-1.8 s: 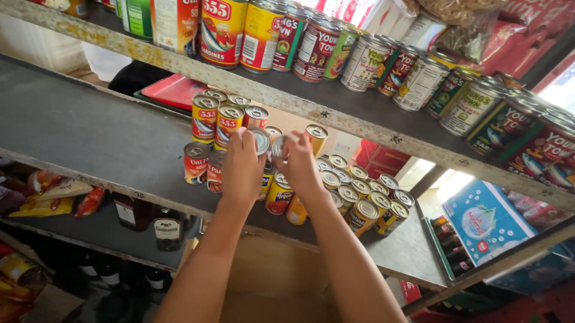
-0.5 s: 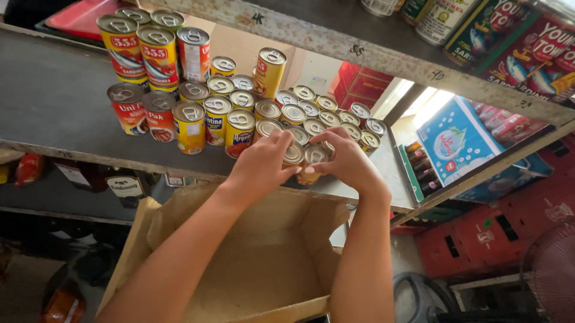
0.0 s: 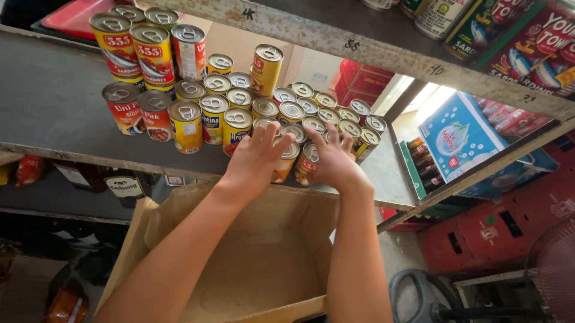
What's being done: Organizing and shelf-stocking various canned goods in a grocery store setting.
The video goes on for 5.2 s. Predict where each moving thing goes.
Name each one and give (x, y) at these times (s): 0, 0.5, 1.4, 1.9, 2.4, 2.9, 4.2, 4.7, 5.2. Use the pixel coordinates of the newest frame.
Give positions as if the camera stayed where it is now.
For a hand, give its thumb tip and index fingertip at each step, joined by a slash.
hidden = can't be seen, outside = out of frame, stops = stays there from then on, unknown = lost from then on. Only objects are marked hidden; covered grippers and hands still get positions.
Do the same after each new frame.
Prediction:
orange-label can: (285, 161) (289, 151) (253, 131) stops
orange and brown label can: (308, 161) (307, 149) (272, 156) (272, 156) hidden hidden hidden hidden hidden
yellow and red 555 sardines can: (153, 56) (153, 56) (155, 52) (146, 51) (242, 120) (243, 154) (233, 145) stops
golden yellow 555 can: (265, 70) (265, 70) (265, 73) (290, 66) (276, 137) (266, 159) (260, 156) stops
left hand: (276, 174)/(291, 135) (283, 159)/(292, 127) (159, 81)/(135, 36) (167, 57)/(132, 55) (253, 124)/(228, 100) (243, 161)/(235, 141) (237, 320)/(238, 308) unknown
right hand: (309, 184)/(306, 129) (309, 156)/(309, 117) (258, 91)/(269, 62) (273, 84)/(293, 93) (262, 135)/(280, 117) (260, 158)/(266, 134) (258, 166)/(262, 132) (240, 154)/(240, 124) (223, 114)/(218, 88)

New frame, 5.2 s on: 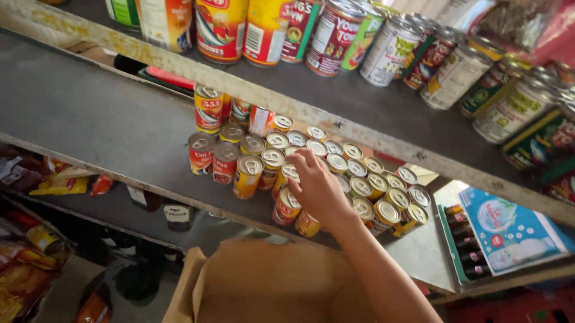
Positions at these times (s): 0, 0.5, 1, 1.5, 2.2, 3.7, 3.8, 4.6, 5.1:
orange-label can: (320, 208) (320, 208) (320, 208) (320, 208) (320, 208) (320, 208) (320, 208) (344, 187) (344, 182)
yellow and red 555 sardines can: (287, 206) (287, 206) (287, 206) (287, 206) (287, 206) (298, 200) (300, 200) (348, 204) (350, 202)
golden yellow 555 can: (307, 223) (307, 223) (307, 223) (307, 223) (307, 223) (307, 223) (329, 220) (375, 219) (377, 217)
yellow and red 555 sardines can: (208, 108) (212, 107) (226, 112) (367, 223) (362, 226) (368, 213) (368, 213) hidden hidden
red and white Uni-Pak can: (261, 121) (263, 121) (281, 129) (388, 224) (378, 232) (397, 215) (396, 217) (413, 222) (415, 219)
right hand: (289, 180)/(290, 157) (266, 139)/(272, 110) (281, 144)/(294, 134) (383, 205)/(393, 194) (378, 240)/(401, 216) (372, 232)/(405, 213) (362, 236)/(404, 210) (366, 224)/(398, 200) (363, 231)/(429, 212)

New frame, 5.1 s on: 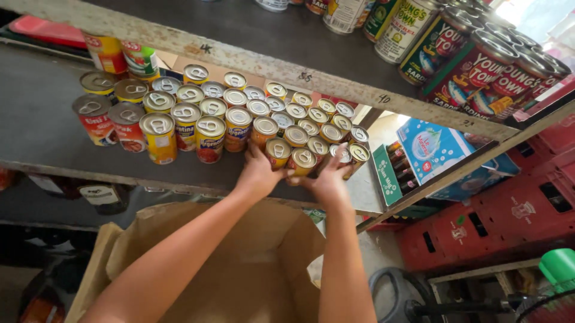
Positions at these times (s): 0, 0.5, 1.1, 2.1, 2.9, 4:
orange-label can: (263, 133) (267, 132) (273, 142) stops
yellow and red 555 sardines can: (277, 153) (285, 151) (289, 158) stops
golden yellow 555 can: (302, 162) (311, 158) hidden (318, 176) stops
yellow and red 555 sardines can: (106, 54) (106, 54) (106, 54) (97, 60) (249, 165) (359, 182)
green 555 sardines can: (141, 61) (141, 61) (141, 61) (130, 63) (294, 177) (383, 181)
left hand: (291, 173)/(247, 137) (304, 168)/(254, 139) (211, 110)/(210, 108) (112, 62)/(94, 41) (253, 175)/(245, 149) (349, 192)/(372, 168)
right hand: (296, 180)/(351, 149) (298, 178)/(354, 141) (259, 134)/(280, 84) (141, 74)/(149, 66) (287, 178)/(306, 161) (364, 195)/(385, 172)

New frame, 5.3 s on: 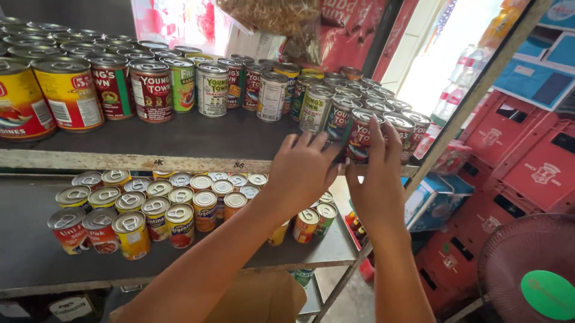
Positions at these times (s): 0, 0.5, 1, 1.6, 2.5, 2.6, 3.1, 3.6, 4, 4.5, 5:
maroon Young's Town sardines can: (362, 135) (365, 136) (358, 132) (273, 168) (199, 230) (200, 236) (196, 227) (190, 212) (192, 211) (185, 216) (175, 222)
maroon Young's Town sardines can: (396, 136) (397, 136) (393, 135) (390, 140) (231, 237) (226, 237) (220, 225) (212, 213) (212, 215) (206, 218) (198, 222)
left hand: (335, 169)/(340, 139) (351, 160)/(358, 113) (359, 152)/(347, 130) (281, 194)/(247, 174) (207, 245)/(191, 229) (204, 248)/(193, 231) (181, 238)/(194, 211) (181, 218)/(187, 197) (180, 220)/(188, 198) (178, 210)/(179, 188) (89, 98)/(52, 52)
right hand: (353, 166)/(377, 120) (355, 159)/(376, 122) (349, 161)/(375, 134) (376, 157)/(413, 150) (234, 255)/(230, 223) (232, 254)/(220, 221) (228, 244)/(216, 209) (217, 221)/(211, 193) (216, 228)/(212, 200) (201, 237)/(190, 205) (150, 118)/(151, 55)

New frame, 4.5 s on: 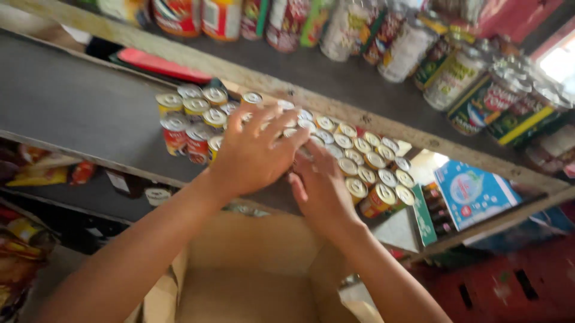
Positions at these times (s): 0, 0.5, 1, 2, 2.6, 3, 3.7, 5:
yellow and red 555 can with barcode: (222, 18) (226, 8) outside outside outside (272, 94) (261, 184) (269, 180)
maroon and white Young's Town can: (287, 23) (287, 23) (287, 23) (297, 28) (324, 89) (306, 195) (296, 195) (294, 186)
left hand: (290, 148)/(303, 127) (248, 11)/outside (246, 20)/outside (248, 28)/outside (243, 28)/outside (278, 129)/(259, 100) (267, 200)/(260, 180) (264, 207)/(268, 170)
right hand: (294, 182)/(295, 149) (293, 47)/outside (284, 69)/outside (292, 42)/(318, 20) (313, 103)/(359, 91) (297, 206)/(322, 176) (290, 202)/(300, 181) (292, 203)/(293, 174)

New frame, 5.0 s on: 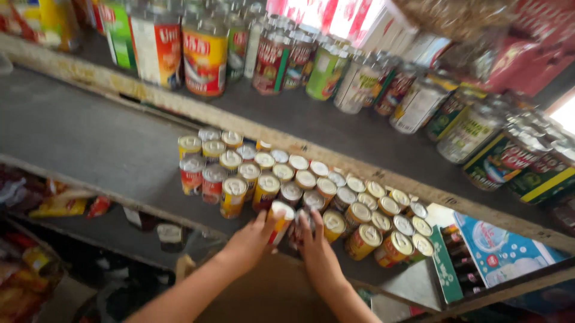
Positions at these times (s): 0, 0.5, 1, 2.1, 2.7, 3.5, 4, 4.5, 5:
yellow and red 555 can with barcode: (278, 223) (278, 218) (278, 203) (268, 209) stops
maroon and white Young's Town can: (304, 228) (302, 214) (297, 215) (292, 214) stops
orange-red and white Uni-Pak can: (157, 50) (157, 50) (157, 50) (157, 50) (131, 39) (200, 55) (318, 214) (330, 248) (317, 235)
yellow and red 555 sardines can: (206, 61) (206, 61) (206, 61) (206, 61) (206, 61) (242, 68) (374, 226) (373, 264) (345, 247)
left hand: (272, 249)/(278, 211) (269, 230)/(276, 207) (276, 215)/(281, 201) outside (135, 43)/outside (197, 83)/(175, 41) (317, 258)/(302, 221) (329, 271)/(329, 239) (314, 250)/(327, 225)
right hand: (301, 246)/(302, 216) (302, 237)/(306, 203) (290, 229)/(299, 202) outside (243, 105)/(229, 40) (232, 85)/(255, 66) (351, 246)/(375, 205) (361, 271)/(376, 245) (342, 260)/(345, 227)

